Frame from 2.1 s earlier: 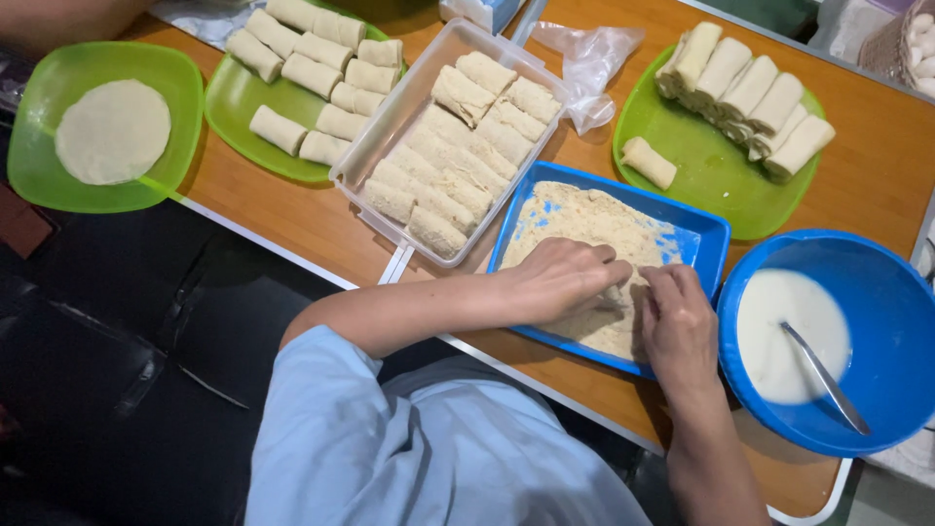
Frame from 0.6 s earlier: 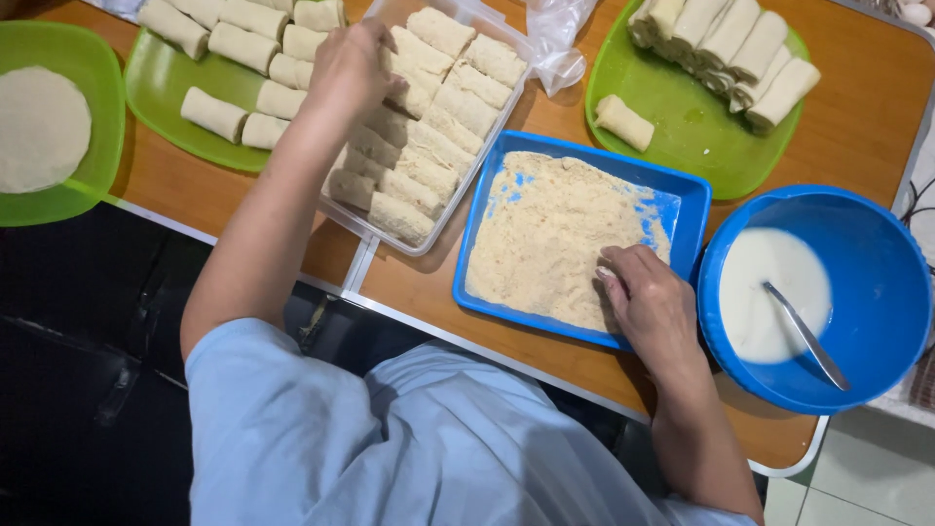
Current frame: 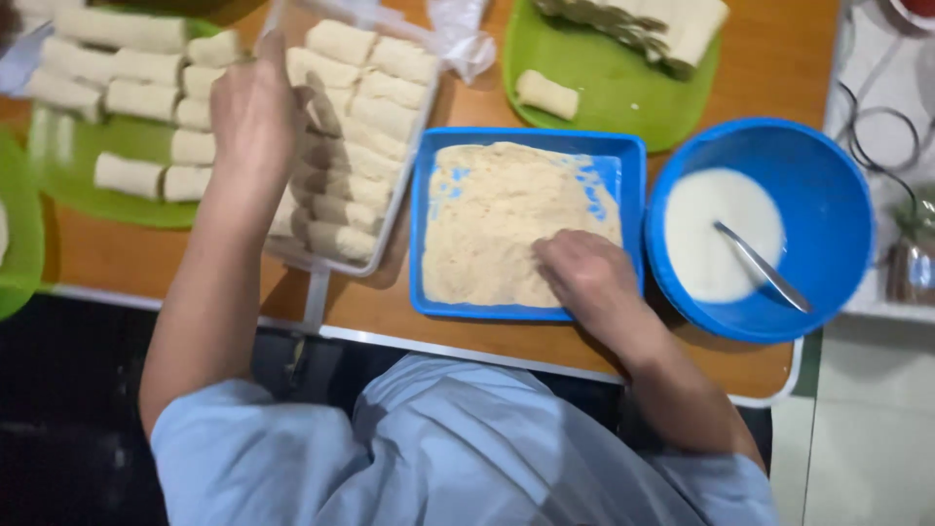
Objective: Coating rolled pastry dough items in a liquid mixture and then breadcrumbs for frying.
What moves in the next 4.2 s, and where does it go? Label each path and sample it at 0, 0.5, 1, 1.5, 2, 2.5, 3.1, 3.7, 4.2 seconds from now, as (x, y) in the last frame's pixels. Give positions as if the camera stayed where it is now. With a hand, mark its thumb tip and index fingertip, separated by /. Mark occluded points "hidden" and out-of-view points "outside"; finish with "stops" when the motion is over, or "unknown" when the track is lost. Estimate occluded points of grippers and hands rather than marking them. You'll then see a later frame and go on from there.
breadcrumb-coated pastry roll: (313, 111) (286, 104) stops
short rolled pastry: (548, 95) (554, 107) (554, 107) (637, 109) (687, 200) hidden hidden hidden hidden
metal fork: (761, 266) (761, 266) (761, 266) (761, 266) (704, 241) (719, 238) (738, 226) stops
left hand: (311, 95)/(288, 46) (523, 103)/(529, 97) (533, 89)/(545, 78) (626, 128)/(629, 77) (677, 210)/(683, 177) (690, 223)/(693, 216) (698, 223)/(701, 222) (700, 211)/(701, 206) (691, 207)/(689, 204)
right hand: (545, 262)/(542, 252) (539, 276)/(530, 257) (540, 282)/(529, 264) (527, 285)/(518, 262) (708, 253)/(710, 238) (721, 253)/(720, 240) (743, 236)/(740, 228) (739, 238)/(731, 222) (749, 250)/(739, 228)

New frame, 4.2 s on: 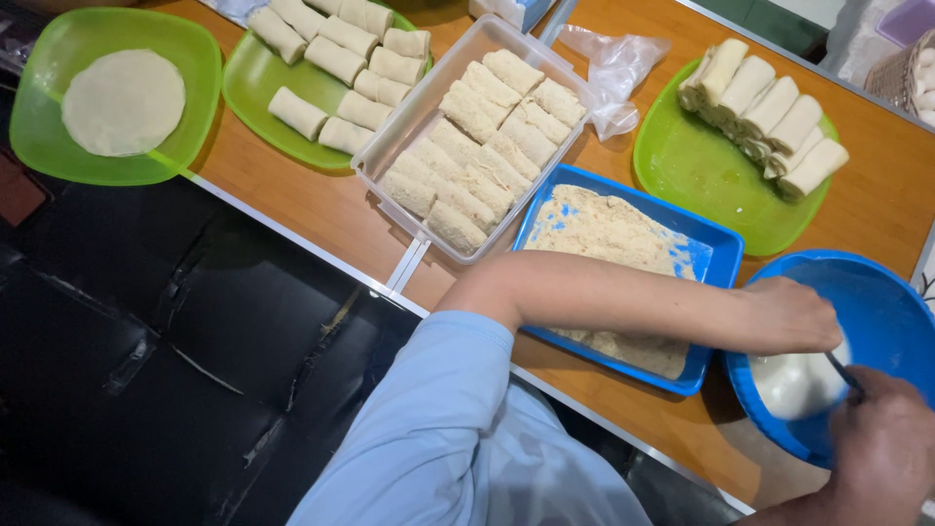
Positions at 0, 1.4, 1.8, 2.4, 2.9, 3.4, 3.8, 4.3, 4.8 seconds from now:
short rolled pastry: hidden (839, 344) (825, 351) (828, 347) (847, 351) (810, 353) (813, 355) (775, 366) (754, 376)
metal fork: (843, 373) (896, 381) (851, 383) (842, 395) (924, 397) (861, 404) (851, 422) (830, 411) (828, 423)
left hand: (810, 344)/(807, 340) (813, 319)/(861, 320) (817, 322)/(874, 325) (813, 327)/(868, 326) (810, 325)/(867, 327) (811, 328)/(858, 329) (810, 328)/(860, 329) (792, 332)/(835, 344) (759, 346)/(774, 348)
right hand: (860, 404)/(852, 380) (932, 436)/(922, 414) (881, 418)/(873, 402) (882, 442)/(864, 425) outside (909, 448)/(898, 432) (894, 451)/(885, 442) (852, 438)/(845, 419) (852, 448)/(851, 432)

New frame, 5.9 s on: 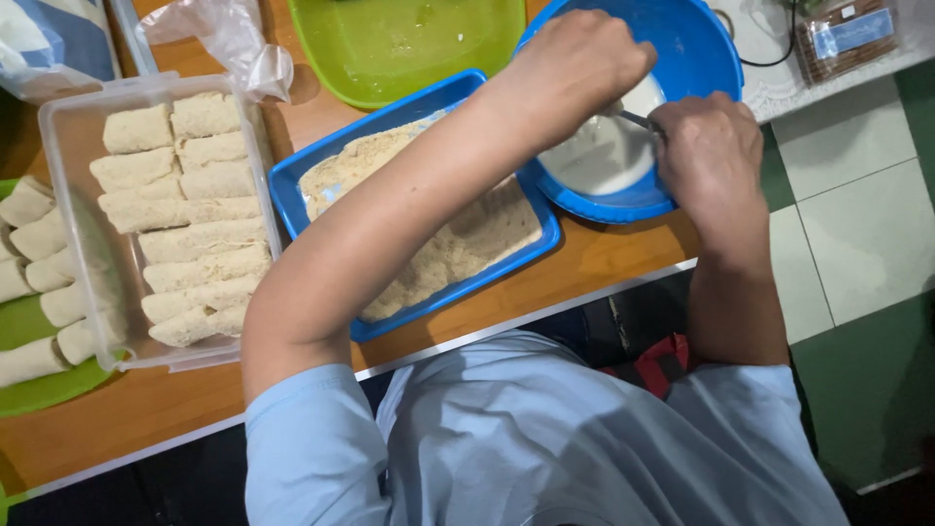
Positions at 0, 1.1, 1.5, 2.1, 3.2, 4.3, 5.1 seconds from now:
short rolled pastry: (599, 123) (613, 111) (618, 107) (380, 206) (368, 218) (383, 204) (380, 215)
metal fork: (638, 120) (647, 101) (646, 114) (643, 132) stops
left hand: (616, 74)/(618, 67) (633, 73)/(665, 37) (627, 79)/(637, 50) (391, 208)/(358, 173) (331, 230)/(334, 186) (376, 268)/(366, 239) (354, 225)/(348, 186)
right hand: (663, 133)/(659, 128) (609, 110)/(626, 98) (628, 143)/(623, 88) (454, 233)/(427, 210) (370, 207)/(354, 188) (407, 285)/(380, 235) (403, 229)/(359, 181)

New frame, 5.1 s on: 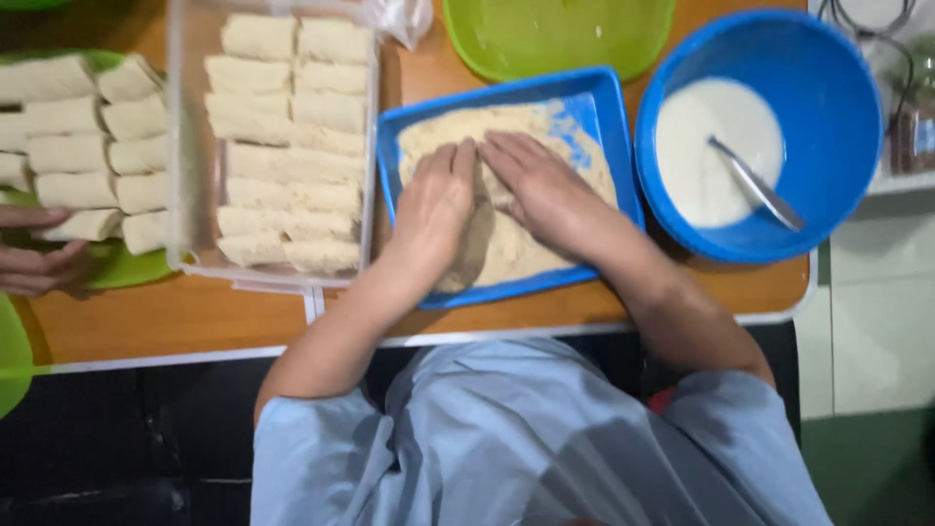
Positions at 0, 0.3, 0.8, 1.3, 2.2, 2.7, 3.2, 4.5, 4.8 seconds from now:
short rolled pastry: (486, 183) (484, 192) hidden hidden (508, 216) (492, 229) (493, 224) (512, 213) (509, 209)
left hand: (456, 185)/(466, 144) (459, 204)/(457, 152) (469, 214)/(458, 157) (468, 221)/(462, 154) (500, 240)/(453, 154) (463, 225)/(459, 147) (470, 233)/(471, 180) (507, 242)/(488, 194) (482, 267)/(477, 174)
right hand: (501, 204)/(481, 143) (500, 218)/(473, 149) (491, 267)/(469, 185) (483, 269)/(467, 193) (518, 221)/(528, 146) (515, 258)/(488, 217) (525, 267)/(512, 262) (532, 232)/(522, 193) (527, 265)/(514, 184)

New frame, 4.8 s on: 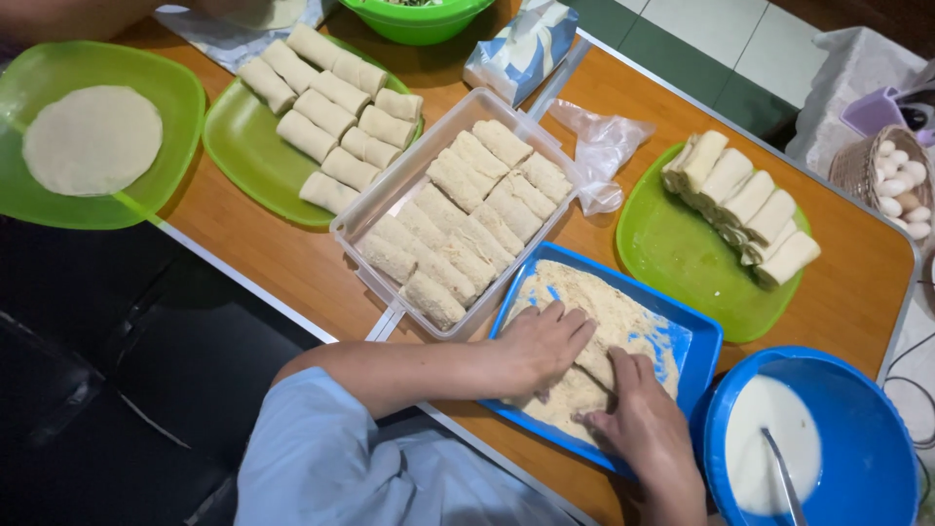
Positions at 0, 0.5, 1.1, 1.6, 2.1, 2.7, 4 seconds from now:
left hand: (542, 392)/(589, 322) (555, 348)/(568, 333) (574, 357)/(584, 344) (566, 386)/(590, 337) (556, 357)/(567, 344) (579, 387)/(588, 358) (579, 359)/(589, 347)
right hand: (583, 415)/(612, 348) (636, 383)/(635, 373) (600, 394)/(603, 350) (592, 408)/(604, 339) (618, 396)/(615, 366) (621, 389)/(617, 364) (601, 382)/(612, 355)

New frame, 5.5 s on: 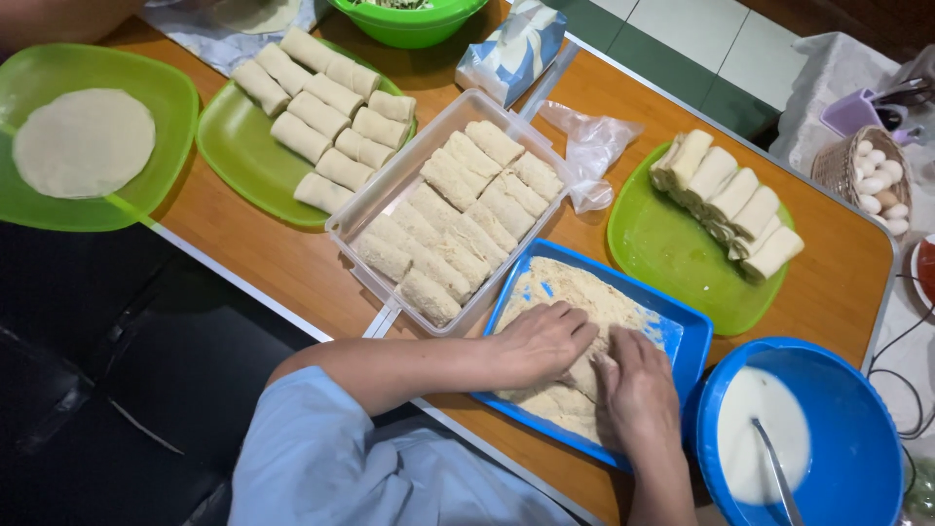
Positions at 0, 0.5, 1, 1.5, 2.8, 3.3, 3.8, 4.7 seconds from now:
short rolled pastry: (584, 373) (579, 375) (591, 369) (589, 379) (595, 369) (603, 367) (608, 368) (597, 380)
left hand: (571, 381)/(585, 336) (567, 367)/(579, 346) (574, 355)/(587, 341) (579, 375)/(593, 360) (581, 357)/(591, 346) (584, 357)/(585, 352) (580, 359)/(590, 352) (568, 359)/(584, 352)
right hand: (604, 362)/(615, 330) (584, 381)/(588, 361) (593, 387)/(604, 349) (604, 396)/(608, 369) (591, 383)/(608, 360) (631, 360)/(632, 350) (640, 353)/(639, 337) (625, 353)/(624, 339)

